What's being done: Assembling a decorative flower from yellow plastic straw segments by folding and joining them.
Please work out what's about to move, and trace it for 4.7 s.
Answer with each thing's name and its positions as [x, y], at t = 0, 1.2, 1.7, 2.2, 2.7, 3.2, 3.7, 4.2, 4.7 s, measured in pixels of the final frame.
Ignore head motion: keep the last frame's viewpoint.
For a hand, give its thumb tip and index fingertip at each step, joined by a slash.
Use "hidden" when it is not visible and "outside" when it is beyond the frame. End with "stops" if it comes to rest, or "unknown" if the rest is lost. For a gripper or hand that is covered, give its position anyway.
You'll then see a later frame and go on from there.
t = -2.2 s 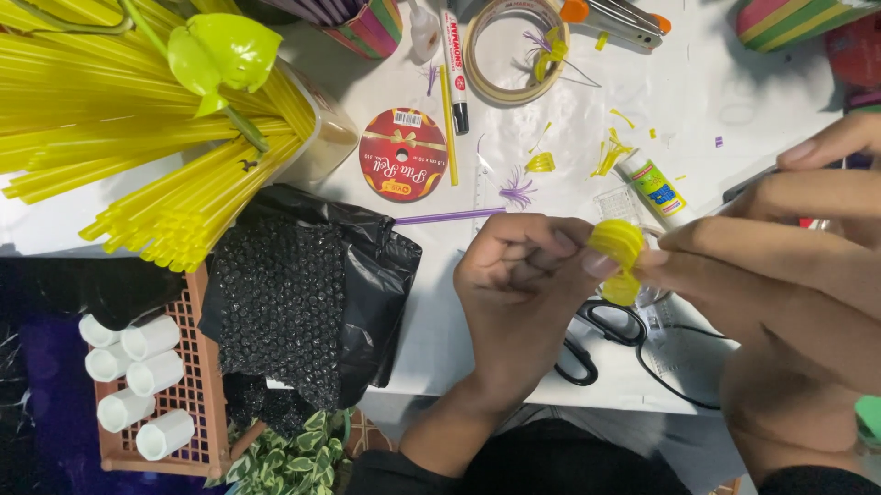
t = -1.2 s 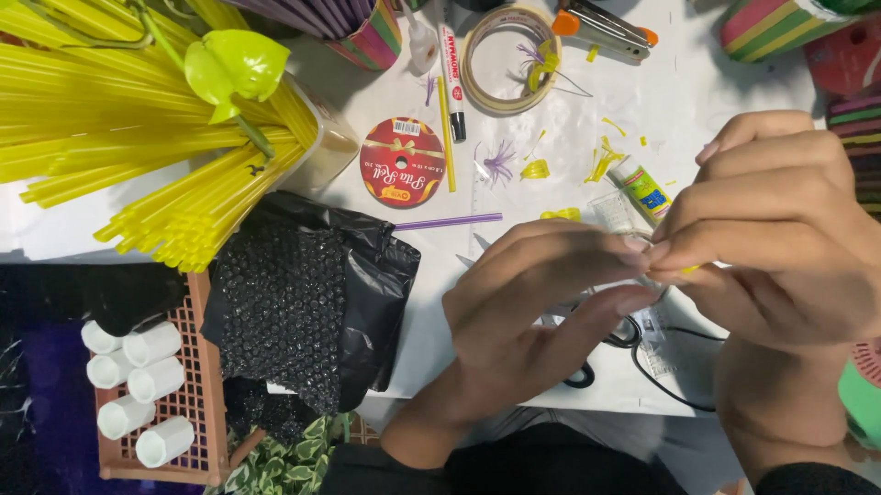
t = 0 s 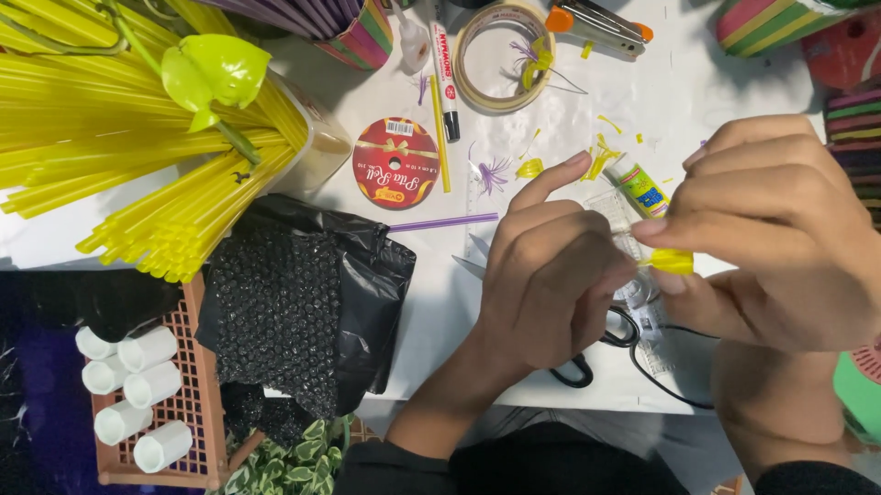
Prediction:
yellow straw flower: [557, 216] [557, 216] [557, 216] [575, 218] hidden [608, 331] [608, 340] [606, 351] [593, 343]
folded yellow straw petal: [670, 260] [694, 274] [709, 247] [716, 246] [690, 300] [652, 388] [647, 396] [642, 396] [636, 395]
left hand: [611, 265]/[615, 253] [637, 254]/[625, 275] [541, 222]/[553, 213] [535, 224]/[551, 222] [566, 289]/[541, 282] [554, 345]/[573, 348] [562, 365]/[577, 361] [566, 365]/[577, 363] [574, 348]/[570, 325]
right hand: [659, 277]/[629, 222] [661, 273]/[682, 265] [670, 238]/[694, 243] [675, 241]/[702, 238] [648, 303]/[662, 295] [623, 361]/[656, 369] [638, 355]/[663, 376] [630, 371]/[661, 384] [626, 361]/[662, 392]

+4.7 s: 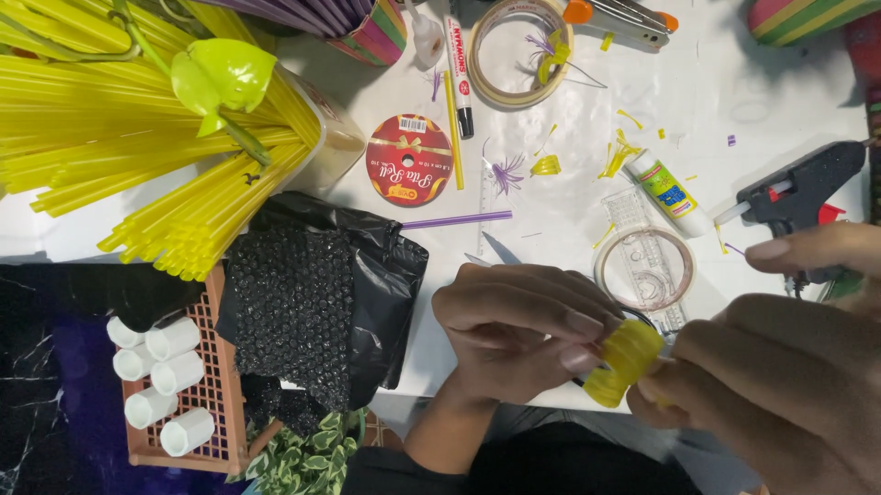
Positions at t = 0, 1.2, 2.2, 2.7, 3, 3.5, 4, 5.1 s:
yellow straw flower: [624, 362] [631, 342] [631, 322] [624, 315] [625, 313] [620, 297] [620, 290] [625, 277]
folded yellow straw petal: [662, 404] [671, 380] [667, 358] [665, 347] [665, 346] hidden hidden hidden
left hand: [597, 354]/[593, 330] [612, 342]/[598, 326] [609, 320]/[596, 302] [608, 315]/[597, 295] [611, 317]/[598, 291] [602, 301]/[580, 277] [600, 296]/[568, 275] [597, 281]/[570, 279]
right hand: [652, 369]/[690, 402] [647, 348]/[696, 366] [674, 349]/[697, 333] [661, 362]/[655, 314] [665, 344]/[664, 311] [694, 316]/[609, 267] [629, 286]/[613, 287] [680, 327]/[648, 269]

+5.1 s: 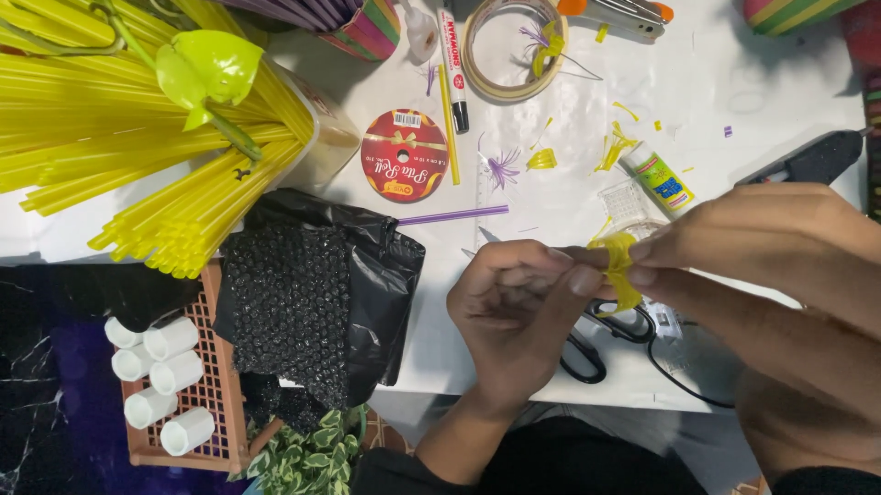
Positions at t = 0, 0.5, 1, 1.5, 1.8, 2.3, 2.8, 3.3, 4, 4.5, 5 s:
yellow straw flower: [618, 271] [618, 262] [612, 257] [610, 266] [609, 272] [605, 277] [609, 301] [614, 298] [618, 303] [632, 329] [606, 310]
left hand: [590, 275]/[564, 273] [592, 272]/[572, 266] [590, 266]/[569, 258] [576, 264]/[550, 257] [584, 266]/[561, 264] [587, 276]/[577, 268] [602, 292]/[597, 282] [608, 292]/[611, 281] [616, 300]/[613, 283] [616, 320]/[613, 311] [598, 305]/[587, 261]
right hand: [673, 321]/[640, 263] [667, 320]/[636, 256] [652, 319]/[616, 249] [643, 294]/[649, 232] [644, 325]/[629, 262] [634, 296]/[633, 256] [647, 306]/[627, 264] [677, 332]/[629, 280] [655, 313]/[658, 282] [680, 378]/[630, 333] [673, 310]/[625, 283]

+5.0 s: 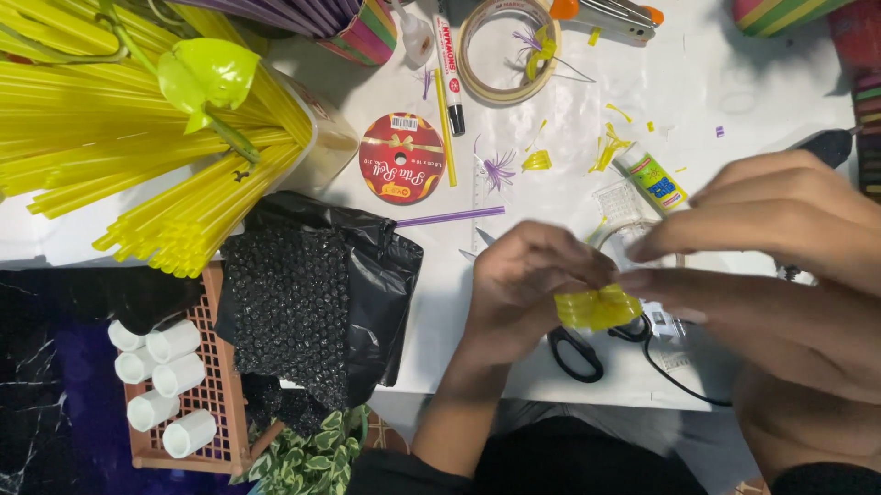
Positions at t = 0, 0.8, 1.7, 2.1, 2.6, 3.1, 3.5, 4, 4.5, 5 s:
yellow straw flower: [597, 305] [580, 247] [531, 179] [534, 162] [510, 172] [514, 181] [516, 183] [547, 191] stops
folded yellow straw petal: [535, 161] [535, 161] hidden hidden [545, 160] [581, 145] [557, 172] [562, 193] [604, 222] [617, 230]
left hand: [591, 301]/[581, 258] [545, 235]/[558, 216] [528, 210]/[509, 175] [528, 176]/[499, 142] [511, 191]/[480, 153] [515, 196]/[504, 167] [517, 196]/[504, 176] [534, 198]/[552, 185] [588, 270]/[538, 214] [577, 254]/[560, 248]
right hand: [661, 302]/[614, 277] [601, 233]/[557, 216] [541, 174]/[528, 143] [551, 152]/[547, 112] [545, 180]/[546, 158] [590, 129]/[576, 129] [564, 171]/[564, 165] [588, 183]/[569, 182] [624, 237]/[591, 224] [619, 253]/[596, 230]

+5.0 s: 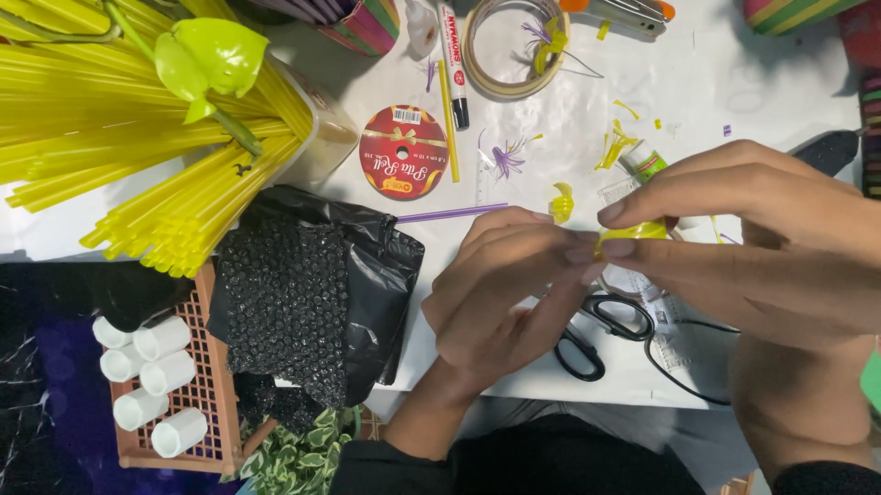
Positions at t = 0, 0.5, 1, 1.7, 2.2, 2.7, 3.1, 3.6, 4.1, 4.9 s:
folded yellow straw petal: [632, 235] [629, 249] [642, 242] [621, 205] [615, 214] [619, 218] [622, 222] [626, 226] [624, 252] [608, 239]
left hand: [592, 260]/[578, 254] [595, 252]/[572, 269] [604, 243]/[537, 283] [624, 223]/[598, 209] [592, 220]/[595, 216] [594, 239]/[594, 232] [593, 241]/[581, 236] [592, 245]/[556, 218] [592, 256]/[557, 253] [588, 252]/[539, 242]
right hand: [629, 256]/[604, 232] [619, 268]/[624, 209] [638, 271]/[638, 238] [641, 189]/[634, 163] [654, 208]/[628, 195] [634, 220]/[630, 226] [631, 234]/[618, 235] [659, 250]/[617, 240] [641, 245]/[622, 239] [630, 220]/[617, 219]

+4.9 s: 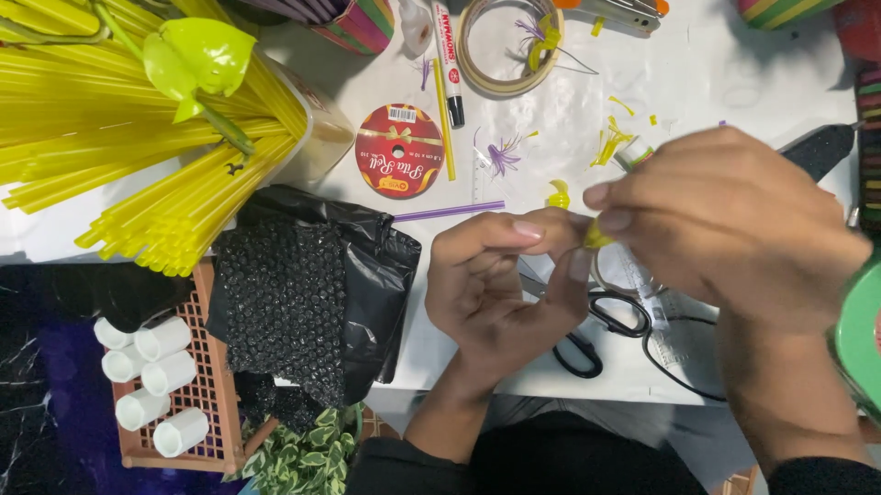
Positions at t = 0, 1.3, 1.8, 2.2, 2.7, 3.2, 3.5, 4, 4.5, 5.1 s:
yellow straw flower: [557, 195] [557, 195] [557, 195] [557, 195] [561, 199] [572, 194] [627, 246] [653, 271] [651, 274] [643, 282]
folded yellow straw petal: [597, 235] [659, 227] [662, 214] [695, 190] [700, 169] [705, 163] [696, 243] [713, 277] [714, 275] [717, 268]
left hand: [578, 248]/[528, 239] [608, 229]/[625, 222] [601, 222]/[616, 216] [554, 202]/[556, 185] [539, 200]/[552, 186] [583, 206]/[561, 174] [628, 285]/[580, 215] [648, 324]/[602, 247] [619, 292]/[603, 253] [608, 291]/[598, 275]
right hand: [620, 216]/[608, 216] [647, 238]/[650, 198] [652, 226]/[650, 201] [674, 187]/[673, 182] [683, 163]/[684, 166] [687, 156]/[688, 160] [680, 254]/[664, 242] [671, 288]/[682, 288] [674, 287]/[691, 284] [682, 301]/[691, 301]

